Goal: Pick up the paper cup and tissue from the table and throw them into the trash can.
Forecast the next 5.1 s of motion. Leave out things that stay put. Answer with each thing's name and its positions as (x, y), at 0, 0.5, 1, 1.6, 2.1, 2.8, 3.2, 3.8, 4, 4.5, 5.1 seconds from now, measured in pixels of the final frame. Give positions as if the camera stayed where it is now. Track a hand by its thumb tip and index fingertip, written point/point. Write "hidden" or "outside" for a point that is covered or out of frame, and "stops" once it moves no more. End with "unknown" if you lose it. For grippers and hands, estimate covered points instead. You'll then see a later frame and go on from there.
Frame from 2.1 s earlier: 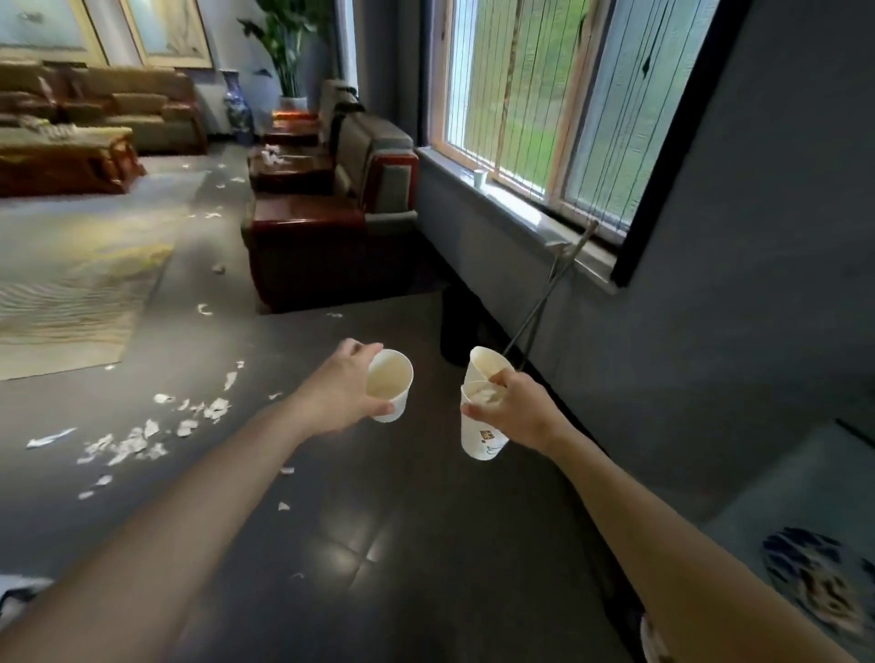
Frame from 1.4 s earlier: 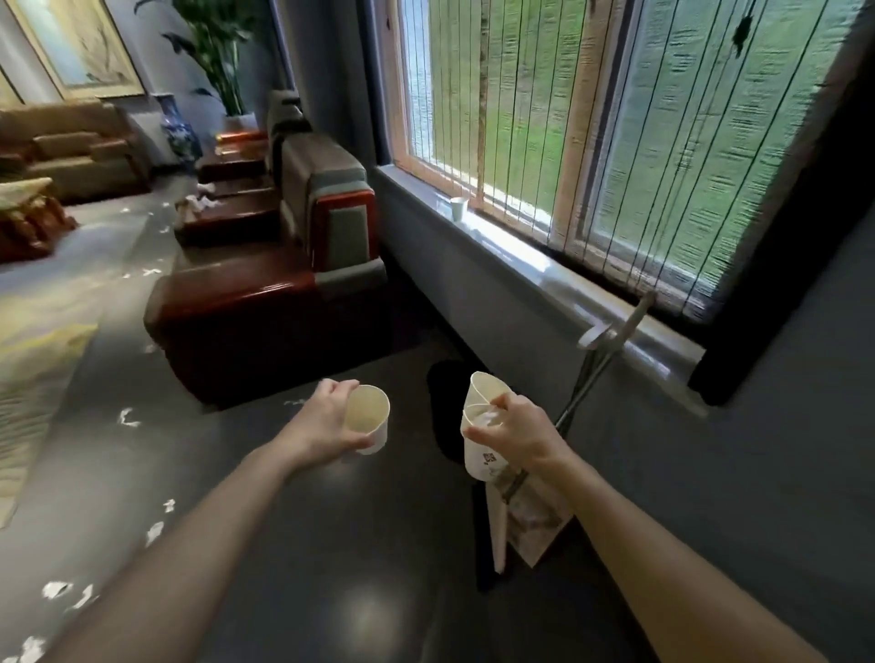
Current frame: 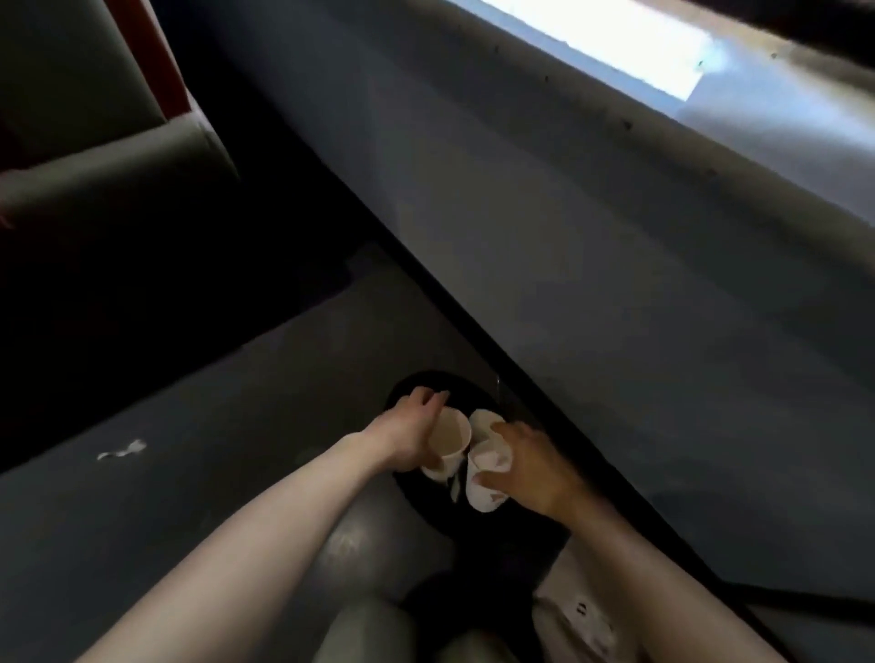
left hand: (440, 465)/(445, 385) (281, 328)/(294, 257) unknown
right hand: (473, 474)/(489, 433) (444, 378)/(469, 336) unknown

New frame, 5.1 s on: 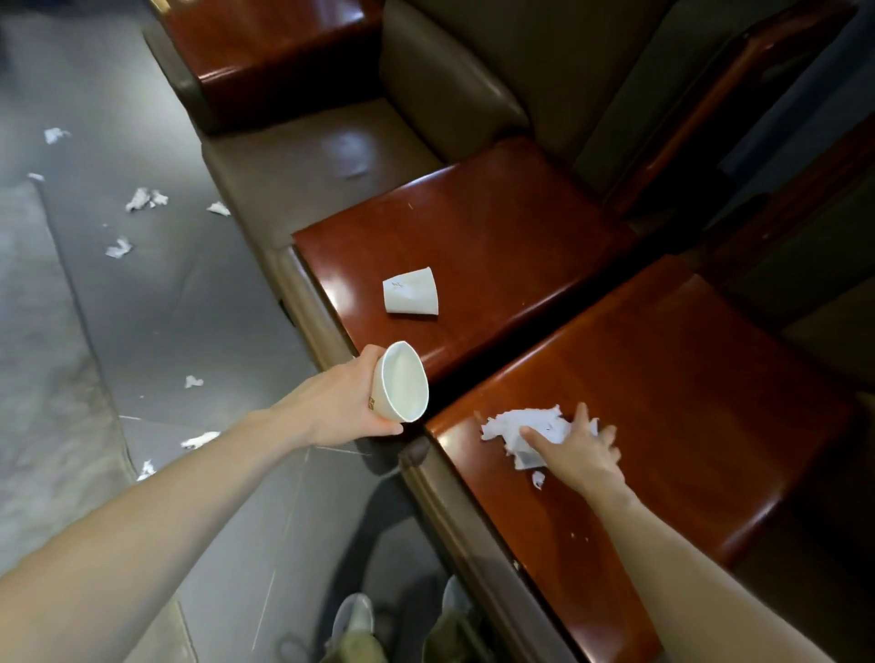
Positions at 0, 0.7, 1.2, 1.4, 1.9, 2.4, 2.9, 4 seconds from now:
white paper cup: (399, 383) (416, 353) (432, 334) (434, 334) (419, 332) (397, 362) (318, 304) (770, 376)
crumpled white tissue: (530, 431) (477, 298) (442, 316) (442, 319) (424, 323) (400, 365) (309, 291) (867, 419)
white paper cup: (410, 293) (410, 293) (410, 293) (410, 293) (410, 293) (410, 293) (413, 294) outside
left hand: (406, 430)/(394, 360) (430, 410)/(443, 341) (455, 396)/(442, 308) (453, 399)/(445, 311) (436, 387)/(410, 339) (416, 416)/(397, 357) (324, 330)/(310, 273) (778, 577)/outside
right hand: (523, 427)/(582, 403) (467, 294)/(479, 286) (450, 307)/(436, 295) (470, 320)/(477, 264) (552, 382)/(555, 367) (529, 481)/(527, 481) (433, 301)/(432, 299) outside

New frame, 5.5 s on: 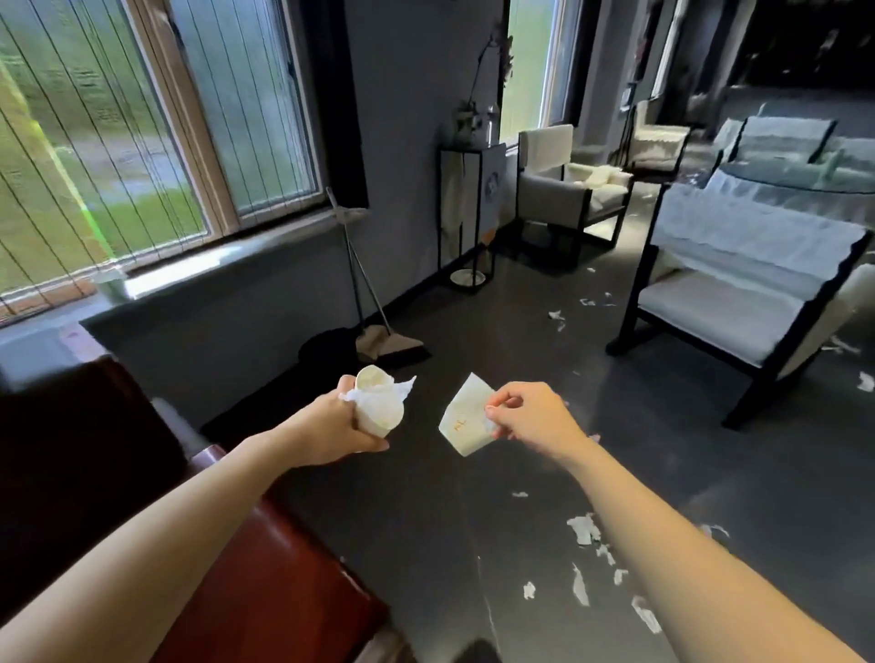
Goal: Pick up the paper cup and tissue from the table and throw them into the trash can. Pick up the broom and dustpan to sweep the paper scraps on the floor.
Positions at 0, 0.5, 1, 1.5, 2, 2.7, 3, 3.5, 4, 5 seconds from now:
white paper cup: (376, 406) (383, 325) (326, 246) (313, 260) (319, 317) hidden hidden hidden hidden hidden
crumpled white tissue: (384, 398) (385, 319) (329, 240) (311, 252) (318, 312) hidden hidden hidden hidden hidden
white paper cup: (469, 414) (472, 306) (382, 237) (342, 249) (333, 317) hidden hidden hidden hidden hidden
long-handled beige dustpan: (379, 343) (379, 343) (379, 343) (379, 343) (379, 343) (379, 343) (379, 343) (379, 343) (379, 343) (352, 205)
left hand: (386, 445)/(369, 403) (399, 344)/(380, 328) (339, 256)/(331, 245) (323, 258)/(306, 259) (318, 312)/(313, 319) (298, 253)/(278, 256) (291, 243)/(272, 245) (299, 224)/(280, 226) (341, 204)/(326, 205) (335, 193)/(334, 192)
right hand: (490, 412)/(487, 416) (485, 298)/(483, 296) (388, 229)/(389, 227) (345, 238)/(345, 235) (333, 306)/(333, 308) (313, 245)/(311, 243) (314, 234)/(311, 237) (337, 209)/(335, 210) (360, 187)/(357, 191) (342, 192)/(342, 193)

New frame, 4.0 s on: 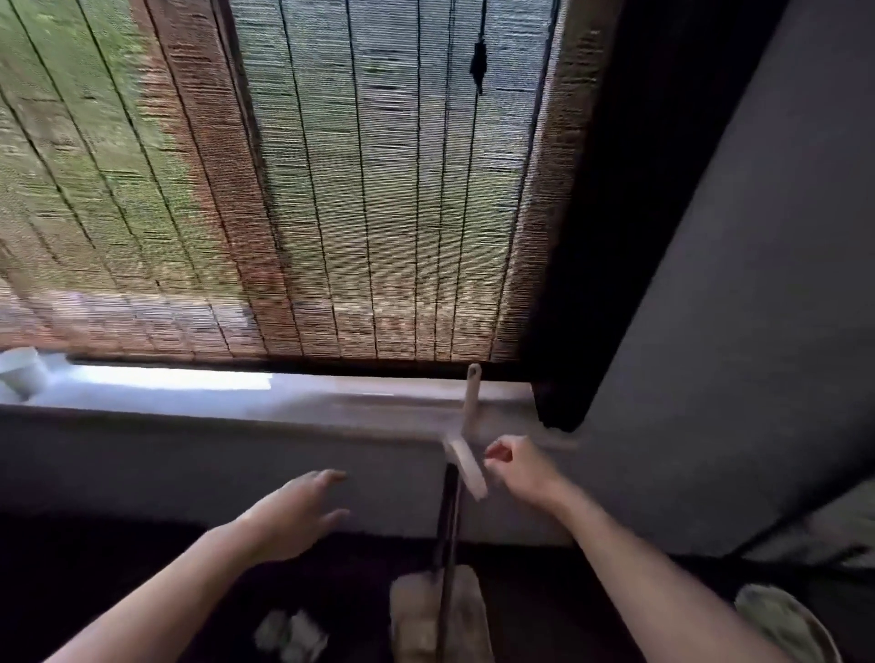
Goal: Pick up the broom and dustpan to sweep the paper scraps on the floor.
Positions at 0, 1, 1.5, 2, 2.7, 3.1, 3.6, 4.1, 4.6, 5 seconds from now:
broom with metal shaft and white grip: (453, 533) (494, 519) (560, 636) outside outside outside outside outside hidden hidden
long-handled beige dustpan: (437, 615) (436, 485) (449, 542) (464, 607) outside outside outside outside hidden hidden
left hand: (352, 504)/(344, 461) (444, 410)/(460, 396) unknown
right hand: (486, 461)/(484, 456) (491, 401)/(493, 400) (586, 507)/(606, 525) outside unknown

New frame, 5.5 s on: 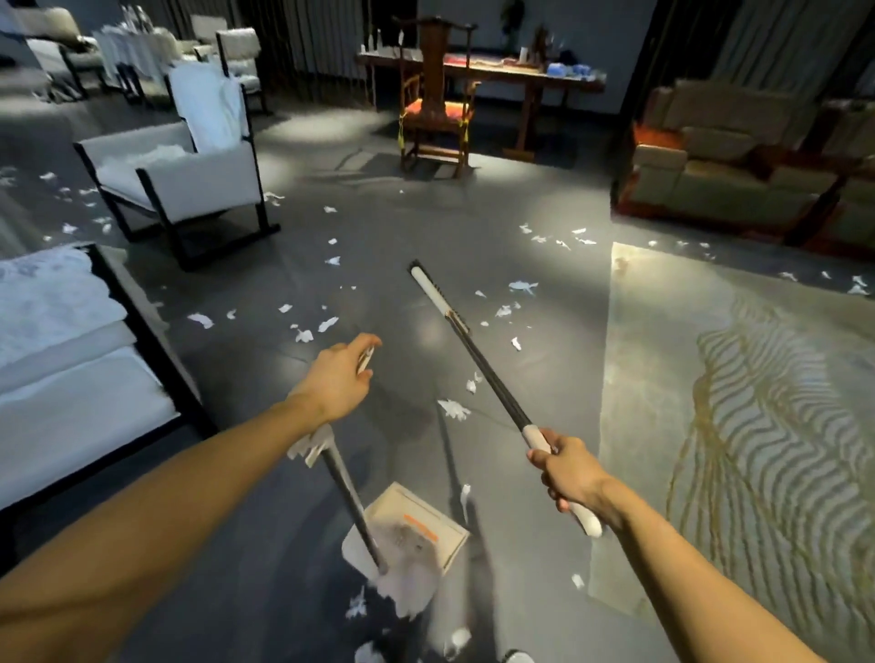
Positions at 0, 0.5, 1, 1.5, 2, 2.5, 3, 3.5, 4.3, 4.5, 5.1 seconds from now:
broom with metal shaft and white grip: (492, 379) (496, 220) (427, 157) (408, 118) (377, 96) (346, 81) (302, 69) (249, 59) (151, 47) (131, 43) (71, 31)
long-handled beige dustpan: (405, 544) (427, 297) (393, 200) (385, 152) (367, 123) (335, 102) (297, 83) (249, 71) (163, 60) (140, 55) (81, 44)
left hand: (365, 368)/(375, 341) (381, 224)/(382, 213) (346, 151)/(345, 140) (352, 112)/(351, 104) (332, 91)/(332, 85) (306, 73)/(305, 69) (266, 59)/(263, 56) (219, 50)/(215, 47) (131, 42)/(125, 39) (108, 38)/(103, 34) (50, 28)/(45, 24)
right hand: (535, 452)/(526, 437) (528, 249)/(522, 252) (443, 170)/(445, 180) (425, 133)/(427, 132) (392, 106)/(391, 107) (360, 86)/(361, 88) (316, 74)/(315, 76) (262, 63)/(262, 64) (166, 51)/(167, 53) (147, 47)/(147, 50) (86, 36)/(84, 37)

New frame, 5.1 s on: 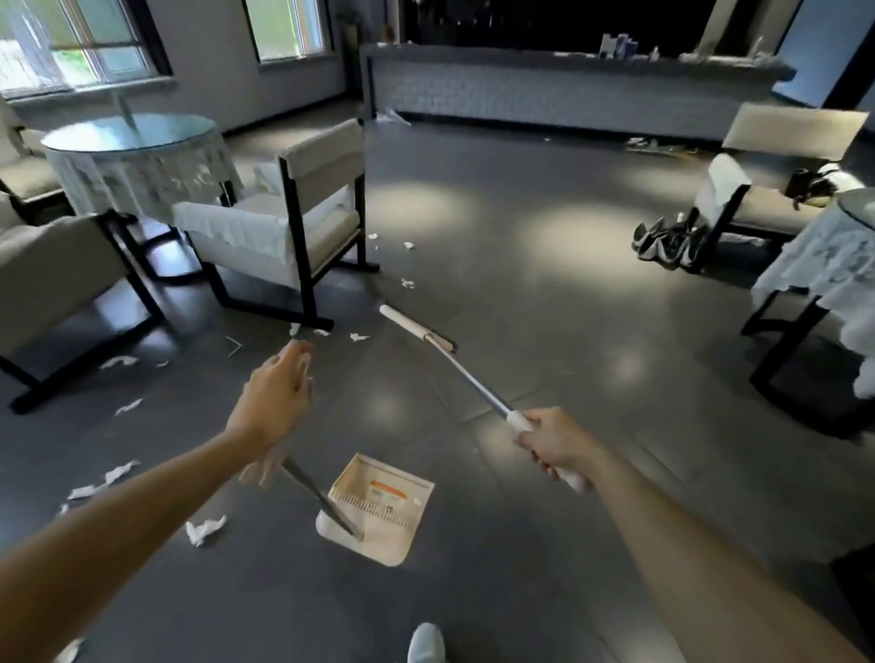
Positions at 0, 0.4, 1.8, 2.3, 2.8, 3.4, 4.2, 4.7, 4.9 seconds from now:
broom with metal shaft and white grip: (476, 384) (503, 241) (473, 122) (443, 108) (404, 96) (361, 96) (318, 98) (308, 106) (305, 109)
long-handled beige dustpan: (376, 509) (456, 314) (469, 158) (451, 129) (418, 112) (381, 109) (348, 107) stops
left hand: (305, 383)/(311, 354) (414, 233)/(414, 219) (439, 128)/(434, 123) (422, 108)/(416, 103) (393, 98)/(388, 95) (361, 102)/(356, 99) (346, 104)/(341, 102) (351, 105)/(345, 101) (354, 105)/(347, 100)
right hand: (518, 437)/(509, 432) (532, 268)/(527, 261) (491, 128)/(488, 132) (457, 112)/(455, 114) (418, 100)/(416, 101) (372, 98)/(371, 100) (326, 98)/(325, 101) (314, 104)/(312, 108) (311, 107)/(309, 110)

